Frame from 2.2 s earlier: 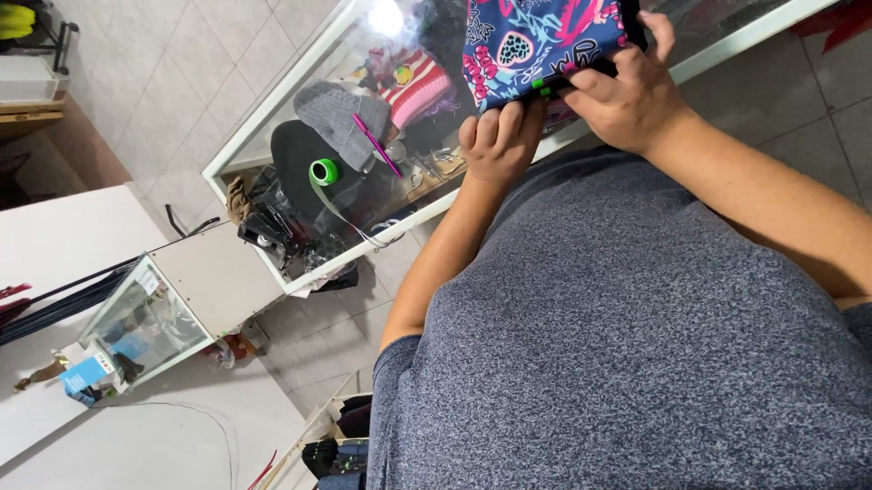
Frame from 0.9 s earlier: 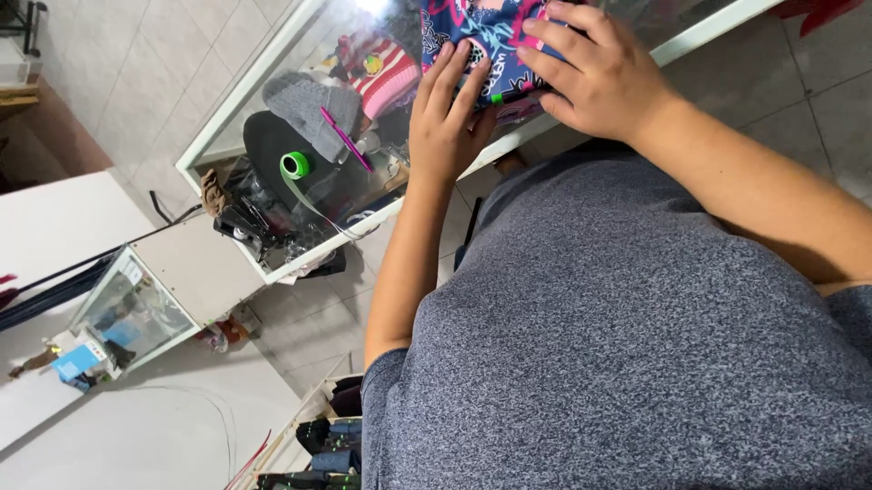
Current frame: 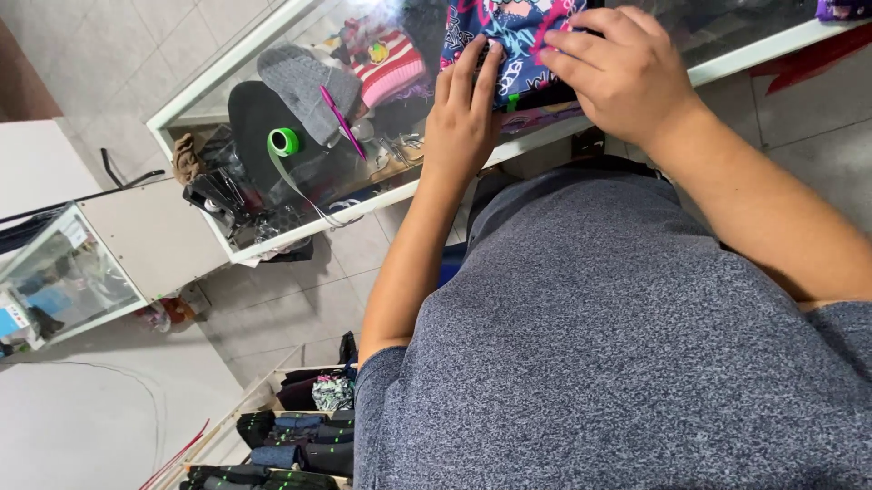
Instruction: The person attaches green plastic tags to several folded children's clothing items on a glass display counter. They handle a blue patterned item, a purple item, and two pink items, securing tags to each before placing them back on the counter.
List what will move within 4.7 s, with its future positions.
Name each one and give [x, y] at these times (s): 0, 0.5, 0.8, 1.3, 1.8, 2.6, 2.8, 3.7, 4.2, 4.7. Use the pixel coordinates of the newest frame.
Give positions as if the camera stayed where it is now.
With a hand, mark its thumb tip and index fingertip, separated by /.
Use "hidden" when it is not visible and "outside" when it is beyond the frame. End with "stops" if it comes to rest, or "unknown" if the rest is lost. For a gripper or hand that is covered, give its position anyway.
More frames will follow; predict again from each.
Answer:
stack of folded leggings with blue graffiti print on top: [518, 38] [504, 51] [497, 60] [491, 50] [513, 17] [516, 5] [510, 8] outside outside outside
stack of folded leggings with purple swirl print on top: [845, 8] [845, 8] [845, 8] [845, 8] [845, 8] [845, 8] [845, 8] [845, 8] [845, 8] outside
left hand: [493, 98]/[496, 47] [461, 100]/[476, 66] [462, 120]/[444, 88] [432, 87]/[440, 57] [470, 43]/[451, 14] [481, 41]/[460, 35] [471, 39]/[450, 33] outside outside outside
right hand: [558, 58]/[540, 52] [566, 99]/[540, 53] [547, 101]/[534, 51] [548, 93]/[534, 39] [573, 79]/[594, 13] outside outside outside outside outside

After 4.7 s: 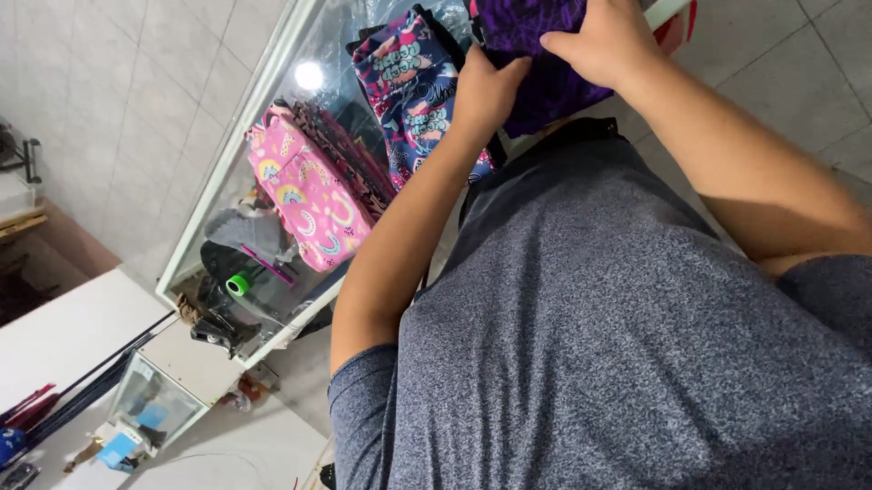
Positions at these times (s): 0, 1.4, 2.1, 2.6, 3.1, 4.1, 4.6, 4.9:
stack of folded leggings with purple swirl print on top: [538, 48] [441, 119] [439, 127] [437, 128] [440, 124] [446, 129] [434, 128] [442, 127]
left hand: [527, 59]/[500, 55] [402, 142]/[393, 126] [394, 175]/[369, 147] [427, 197]/[382, 169] [429, 184]/[384, 159] [394, 148]/[387, 136] [403, 148]/[380, 123] [411, 144]/[395, 123]
right hand: [546, 35]/outside [428, 122]/[444, 69] [441, 118]/[448, 86] [428, 123]/[435, 103] [430, 106]/[439, 71] [434, 128]/[444, 76] [427, 128]/[431, 74] [433, 126]/[444, 76]

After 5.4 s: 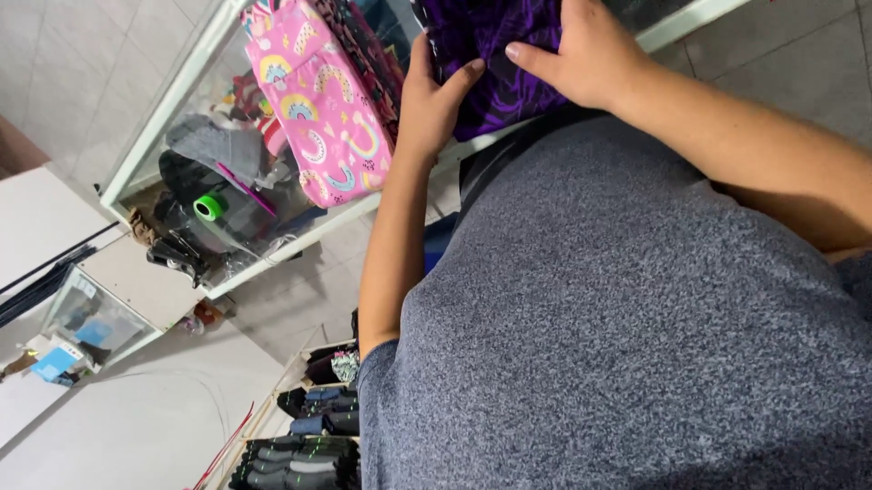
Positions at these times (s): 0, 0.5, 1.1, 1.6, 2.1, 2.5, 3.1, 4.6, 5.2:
stack of folded leggings with purple swirl print on top: [496, 54] [496, 51] [575, 5] outside [523, 94] stops
pink rainbow-print leggings: [315, 105] [315, 105] [315, 105] [315, 105] [320, 110] [315, 103] [323, 101] [331, 158] [335, 145]
left hand: [478, 66]/[453, 30] [483, 60]/[453, 39] [567, 27]/[547, 30] [480, 125]/[458, 90] [333, 174]/[303, 150] [337, 206]/[309, 181] [320, 220]/[314, 204] [293, 221]/[283, 201] [308, 194]/[303, 171]
right hand: [509, 52]/outside [522, 25]/outside outside outside [338, 155]/[314, 135] [342, 223]/[304, 157] [353, 212]/[319, 140] [350, 207]/[323, 176] [367, 195]/[335, 172]

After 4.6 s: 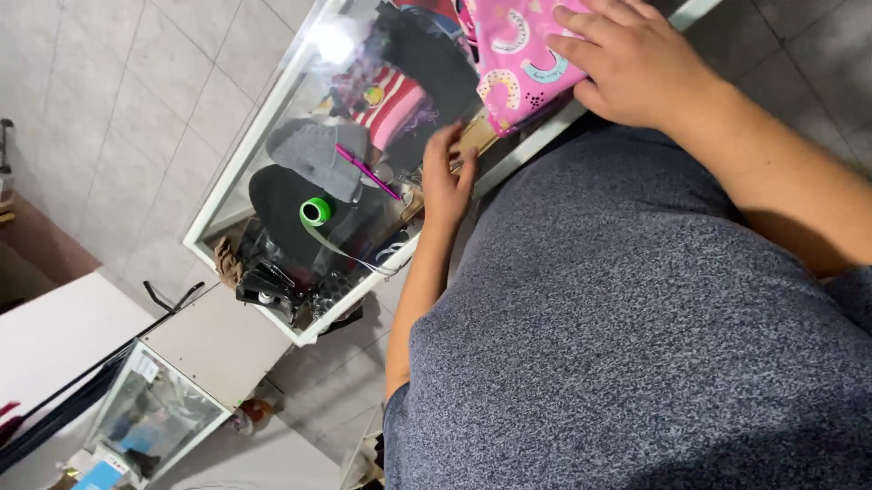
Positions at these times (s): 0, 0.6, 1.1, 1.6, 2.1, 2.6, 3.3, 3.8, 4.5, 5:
pink rainbow-print leggings: [529, 48] [534, 29] [539, 32] [536, 9] outside outside [538, 7] [536, 18] stops
left hand: [472, 150]/[462, 124] [510, 89]/[518, 43] [509, 95]/[522, 45] [543, 53]/[526, 32] [540, 47]/[533, 16] outside outside outside [495, 30]/[478, 2] [500, 29]/outside
right hand: [578, 83]/[551, 38] [607, 58]/[571, 24] [613, 47]/[576, 20] outside unknown

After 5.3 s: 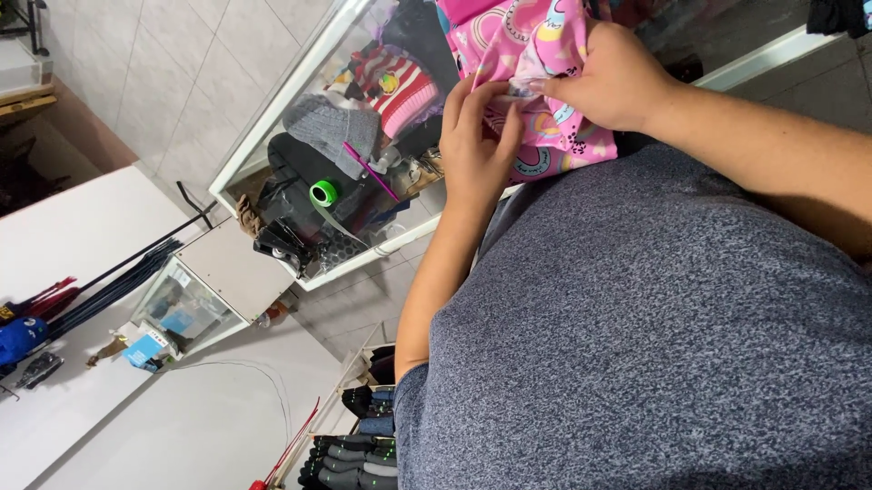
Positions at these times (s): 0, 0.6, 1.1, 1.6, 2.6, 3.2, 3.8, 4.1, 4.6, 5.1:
pink rainbow-print leggings: [534, 84] [534, 85] [535, 85] [536, 85] [511, 73] [516, 43] [511, 36] [522, 46] [519, 67] [519, 67]
left hand: [513, 108]/[505, 90] [522, 106]/[508, 107] [522, 108]/[503, 90] [513, 114]/[503, 83] [513, 116]/[489, 92] [548, 168]/[521, 93] [542, 163]/[539, 117] [582, 161]/[591, 116] outside outside
right hand: [535, 86]/[565, 77] [534, 86]/[557, 62] [533, 88]/[563, 75] [535, 91]/[576, 86] [510, 42]/[506, 36] [559, 154]/[554, 115] [728, 150]/[734, 130] [862, 81]/[854, 76] outside outside

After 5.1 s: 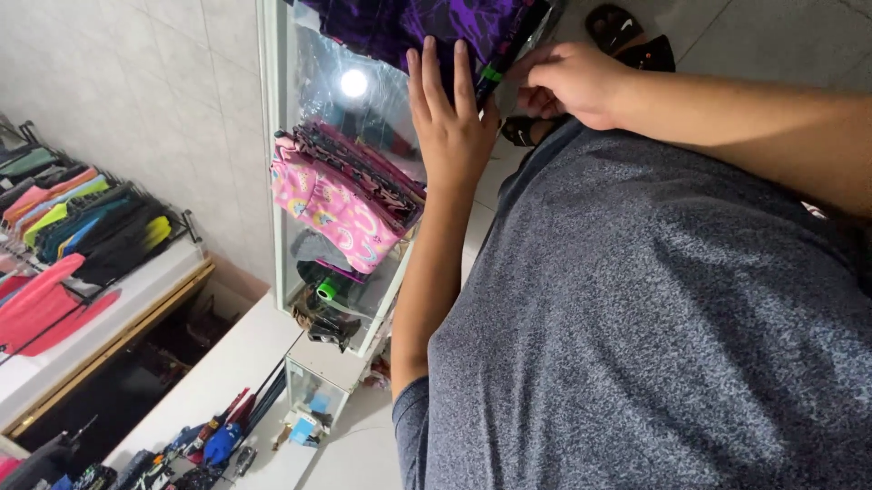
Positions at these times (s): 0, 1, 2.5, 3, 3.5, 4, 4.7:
pink rainbow-print leggings: [331, 207] [331, 207] [331, 207] [349, 218] [351, 200] [331, 208] [327, 249]
left hand: [497, 84]/[460, 48] [479, 86]/[459, 46] [476, 127]/[447, 103] [371, 271]/[335, 252] [364, 265]/[336, 254] [331, 278]/[328, 262] [315, 255]/[308, 244]
right hand: [528, 80]/[506, 83] [497, 81]/[497, 80] [526, 83]/[525, 89] [406, 219]/[407, 212] [342, 210]/[347, 199] [308, 214]/[288, 190] [278, 276]/[274, 253]

